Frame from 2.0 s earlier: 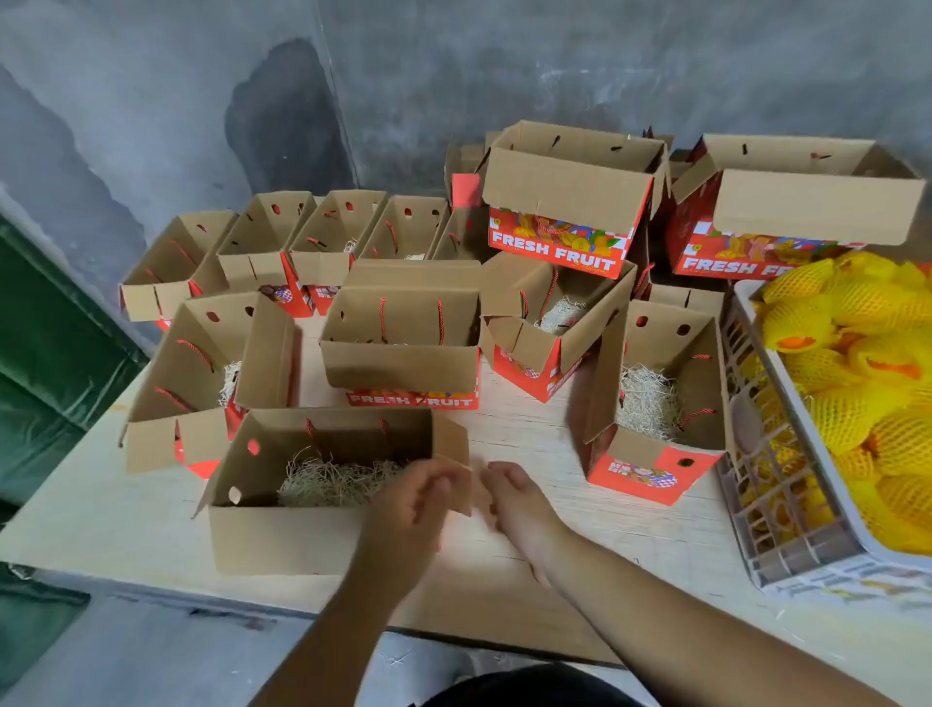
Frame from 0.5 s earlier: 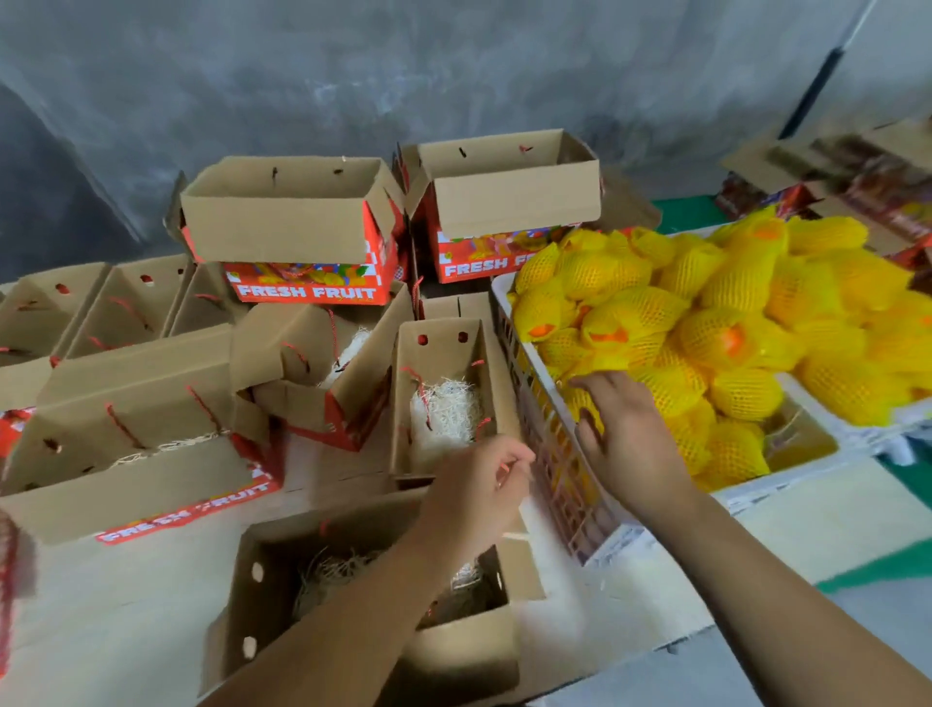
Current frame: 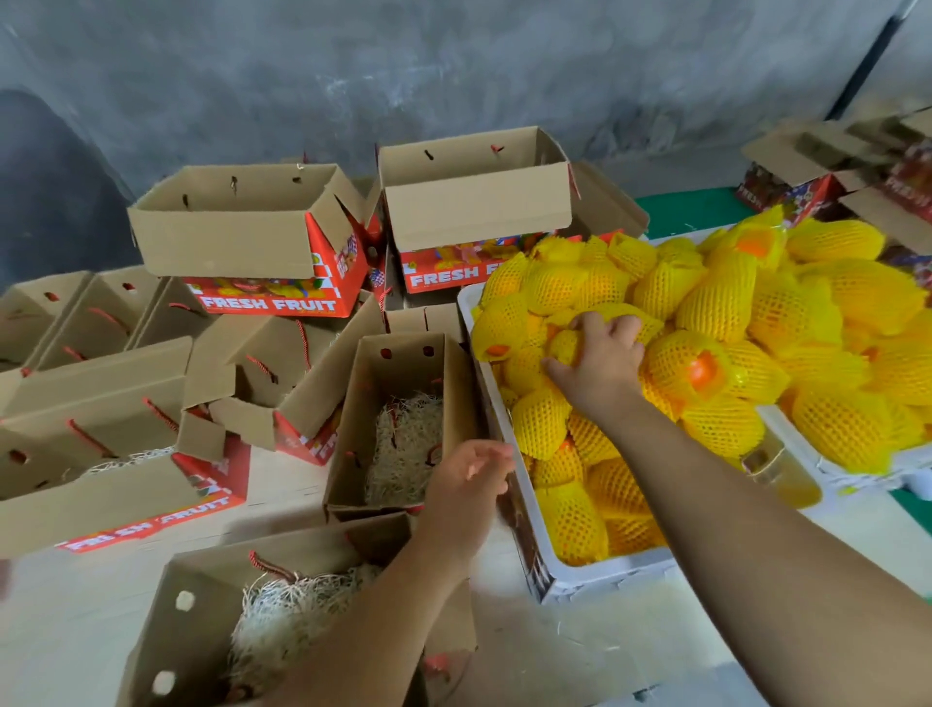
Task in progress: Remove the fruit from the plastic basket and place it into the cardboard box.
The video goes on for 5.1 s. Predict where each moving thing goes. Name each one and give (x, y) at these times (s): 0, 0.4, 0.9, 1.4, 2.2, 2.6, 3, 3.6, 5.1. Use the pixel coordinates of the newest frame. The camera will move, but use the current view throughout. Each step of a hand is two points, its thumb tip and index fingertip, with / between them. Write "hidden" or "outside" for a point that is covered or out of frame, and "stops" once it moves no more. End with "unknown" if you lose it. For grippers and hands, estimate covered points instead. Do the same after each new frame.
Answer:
fruit in yellow foam net: (604, 332) (484, 397) (275, 570) (253, 614) (260, 607) stops
fruit in yellow foam net: (687, 366) (687, 366) hidden hidden (713, 377) (674, 364) (404, 466) (322, 590) (315, 596)
fruit in yellow foam net: hidden (612, 425) (612, 425) (612, 425) (612, 425) (612, 425) (612, 425) (612, 425) (581, 421)
left hand: (506, 452)/(517, 448) (482, 380)/(484, 373) (163, 523)/(208, 507) (148, 552)/(181, 542) (546, 432)/(553, 432) (583, 413)/(580, 406) (398, 449)/(408, 435) (243, 559)/(252, 538) (545, 408)/(565, 393)
right hand: (544, 362)/(578, 328) (462, 429)/(490, 366) (236, 583)/(262, 541) (238, 614)/(246, 585) (676, 389)/(694, 321) (641, 387)/(697, 337) (408, 485)/(412, 438) (303, 595)/(334, 579) (549, 445)/(567, 390)

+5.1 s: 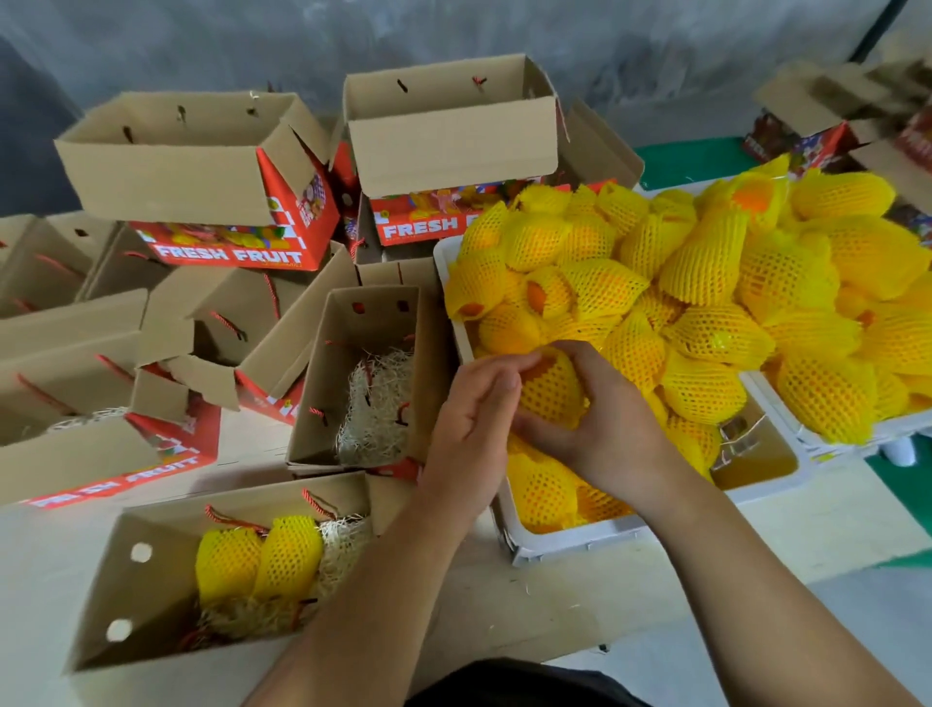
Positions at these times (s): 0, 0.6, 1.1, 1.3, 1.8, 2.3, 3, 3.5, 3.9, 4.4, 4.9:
fruit in yellow foam net: (550, 386) (305, 541) (341, 533) (341, 533) (341, 533) (341, 533) (341, 533) (341, 533) (341, 533) (330, 543) (346, 539)
fruit in yellow foam net: (521, 374) (521, 374) (521, 374) (521, 374) (529, 375) (536, 374) (389, 428) (216, 534) (196, 594) (229, 616) (229, 616)
left hand: (510, 373)/(534, 356) (203, 502)/(219, 498) (271, 502)/(282, 496) (364, 449)/(380, 443) (548, 405)/(509, 350) (586, 382)/(514, 342) (417, 468)/(365, 392) (71, 506)/(114, 510) (70, 513)/(138, 504) (191, 506)/(239, 537) (298, 532)/(310, 550)
right hand: (510, 413)/(536, 353) (253, 535)/(307, 516) (301, 511)/(307, 489) (361, 459)/(360, 432) (594, 425)/(630, 394) (568, 433)/(572, 351) (379, 452)/(384, 406) (158, 551)/(178, 508) (174, 596)/(167, 550) (322, 577)/(322, 560) (343, 498)/(342, 497)

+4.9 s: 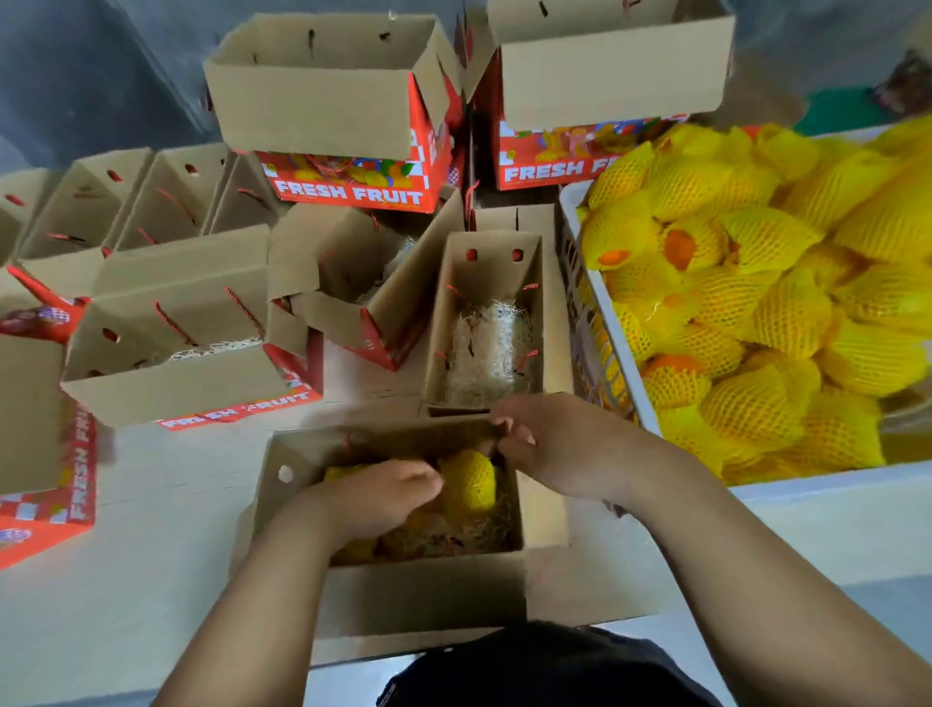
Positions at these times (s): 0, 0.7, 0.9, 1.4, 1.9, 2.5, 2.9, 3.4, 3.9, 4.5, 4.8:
fruit in yellow foam net: (676, 382) (684, 376) (705, 364) (744, 362) (775, 332) (783, 365) (727, 346) (736, 332) (623, 334) (411, 401) (372, 530)
left hand: (442, 467)/(450, 485) (683, 346)/(696, 332) (691, 332)/(678, 314) (722, 395)/(715, 330) (761, 292)/(777, 311) (787, 358)/(754, 368) (658, 337)/(662, 345) (788, 388)/(728, 312) (621, 320)/(610, 311) (355, 410)/(380, 375) (356, 498)/(354, 519)
right hand: (508, 435)/(500, 435) (668, 406)/(668, 346) (688, 400)/(700, 338) (725, 399)/(735, 329) (819, 284)/(787, 275) (745, 335)/(772, 303) (787, 316)/(722, 340) (780, 323)/(758, 325) (651, 370)/(695, 336) (388, 440)/(416, 380) (412, 537)/(399, 504)

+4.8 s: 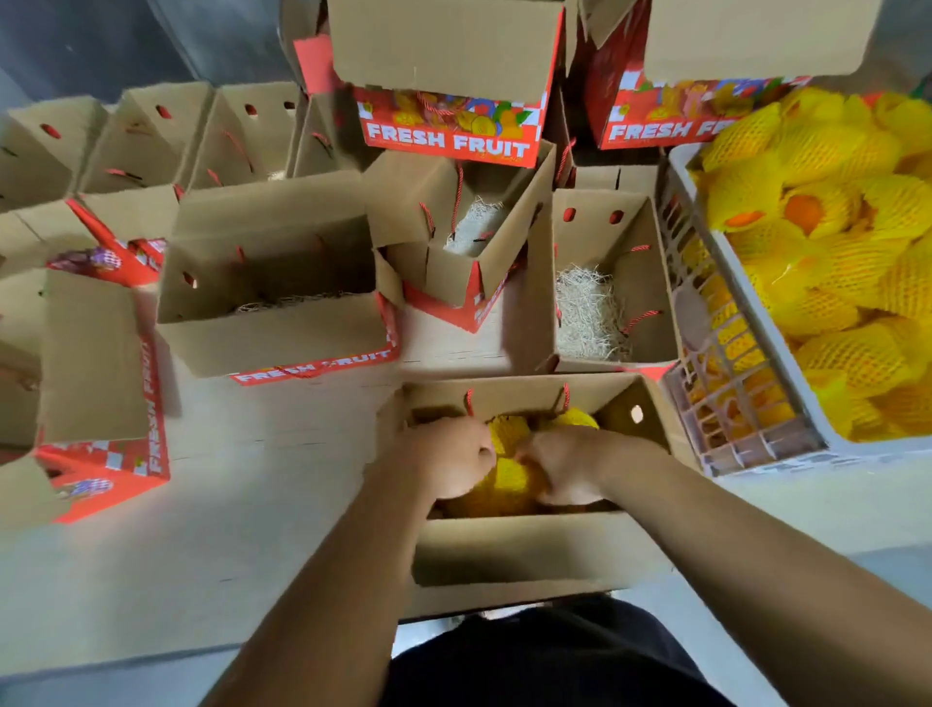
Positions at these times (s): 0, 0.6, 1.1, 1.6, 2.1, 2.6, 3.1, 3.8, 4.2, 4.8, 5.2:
fruit in yellow foam net: (502, 483) (533, 483) stops
fruit in yellow foam net: (772, 255) (772, 255) (772, 255) (764, 248) (847, 265) (591, 339) (556, 465) (591, 473) hidden hidden hidden
fruit in yellow foam net: (744, 195) (744, 195) (744, 195) (744, 195) (744, 195) (744, 195) (744, 195) (744, 195) (744, 195) (831, 256) (838, 268)
fruit in yellow foam net: (896, 206) (896, 206) (896, 206) (896, 206) (896, 206) (896, 206) (896, 206) (896, 206) (896, 206) (908, 211) (908, 221)
left hand: (489, 449)/(488, 471) (547, 431)/(556, 431) (865, 327)/(910, 308) (834, 329)/(839, 345) (857, 259)/(808, 252) (576, 323)/(568, 305) (542, 475)/(542, 484) (596, 429)/(593, 424) (890, 293)/(868, 288) (891, 283)/(818, 227) (880, 226)/(834, 246)
right hand: (543, 490)/(519, 459) (553, 431)/(540, 409) (894, 308)/(893, 304) (746, 257)/(783, 226) (883, 255)/(874, 251) (599, 339)/(572, 319) (580, 443)/(548, 408) (609, 434)/(595, 433) (870, 312)/(864, 259) (917, 238)/(922, 182) (907, 253)/(929, 190)

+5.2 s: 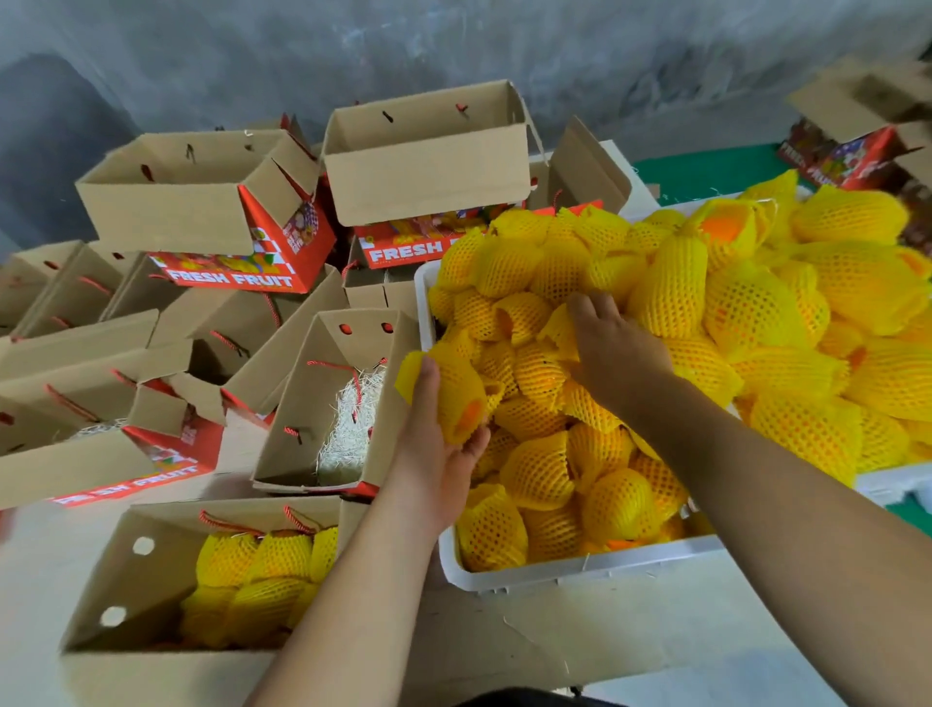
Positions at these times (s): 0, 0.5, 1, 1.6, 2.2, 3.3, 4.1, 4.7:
fruit in yellow foam net: (449, 394) (360, 428) (155, 492) (196, 553) (200, 563) (212, 576) stops
fruit in yellow foam net: (571, 329) (539, 340) (217, 447) (276, 553) (261, 557) (283, 556) stops
fruit in yellow foam net: hidden hidden hidden hidden hidden (668, 427) (669, 431) (541, 428)
long fruit in yellow foam net: (671, 287) (671, 287) (671, 287) (671, 287) (671, 287) (671, 287) (671, 287) (643, 316)
left hand: (432, 364)/(451, 371) (369, 434)/(381, 399) (140, 498)/(188, 488) (191, 557)/(210, 516) (201, 562)/(212, 560) (543, 441)/(527, 425) (582, 433)/(572, 409) (481, 407)/(574, 440)
right hand: (572, 360)/(578, 301) (501, 372)/(565, 323) (154, 487)/(204, 445) (227, 594)/(287, 534) (232, 597)/(227, 517) (634, 467)/(670, 416) (635, 459)/(690, 411) (617, 375)/(663, 308)

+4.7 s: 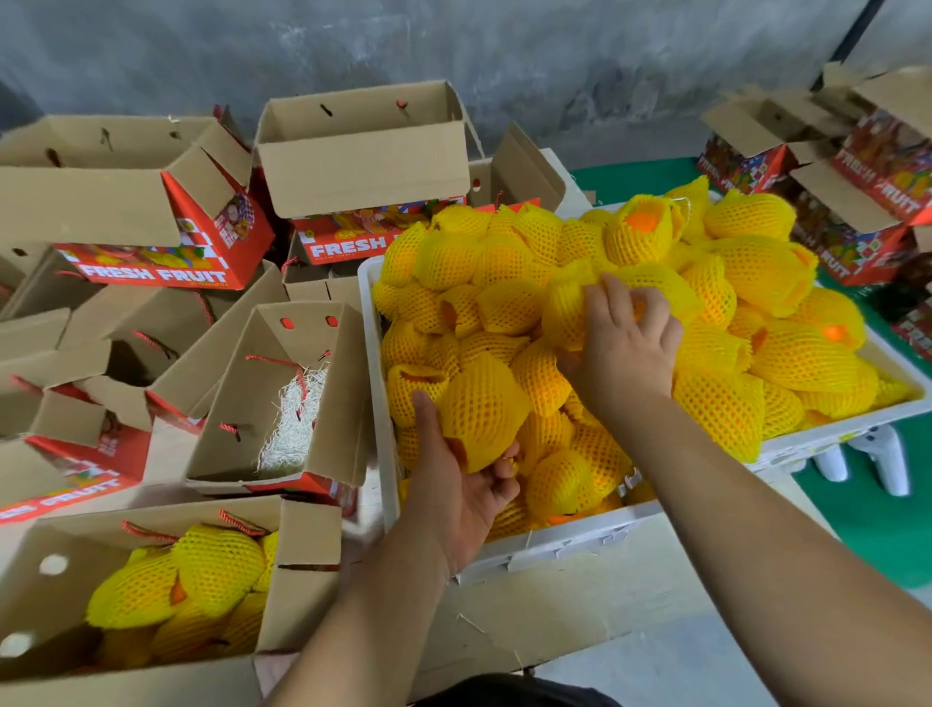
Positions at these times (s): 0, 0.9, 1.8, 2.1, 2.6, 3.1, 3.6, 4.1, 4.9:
fruit in yellow foam net: (135, 592) (135, 592) (135, 592) (137, 587) (141, 578) (144, 569) (118, 583) (134, 604) (76, 595)
fruit in yellow foam net: (482, 410) (337, 467) (68, 547) (102, 576) (100, 553) (194, 530) (131, 558) (143, 553) (140, 554)
long fruit in yellow foam net: (577, 303) (490, 392) (232, 541) (249, 558) hidden hidden hidden hidden hidden
left hand: (422, 391)/(514, 419) (308, 451)/(367, 462) (54, 561)/(84, 507) (93, 602)/(102, 536) (40, 539)/(143, 514) (138, 589)/(146, 527) (87, 565)/(123, 526) (136, 627)/(166, 573) (86, 587)/(97, 538)
right hand: (555, 360)/(595, 295) (464, 434)/(491, 375) (228, 578)/(251, 514) (249, 565)/(254, 524) (59, 590)/(113, 533) (166, 563)/(215, 503) (118, 611)/(144, 546) (129, 597)/(156, 541) (126, 599)/(158, 538)

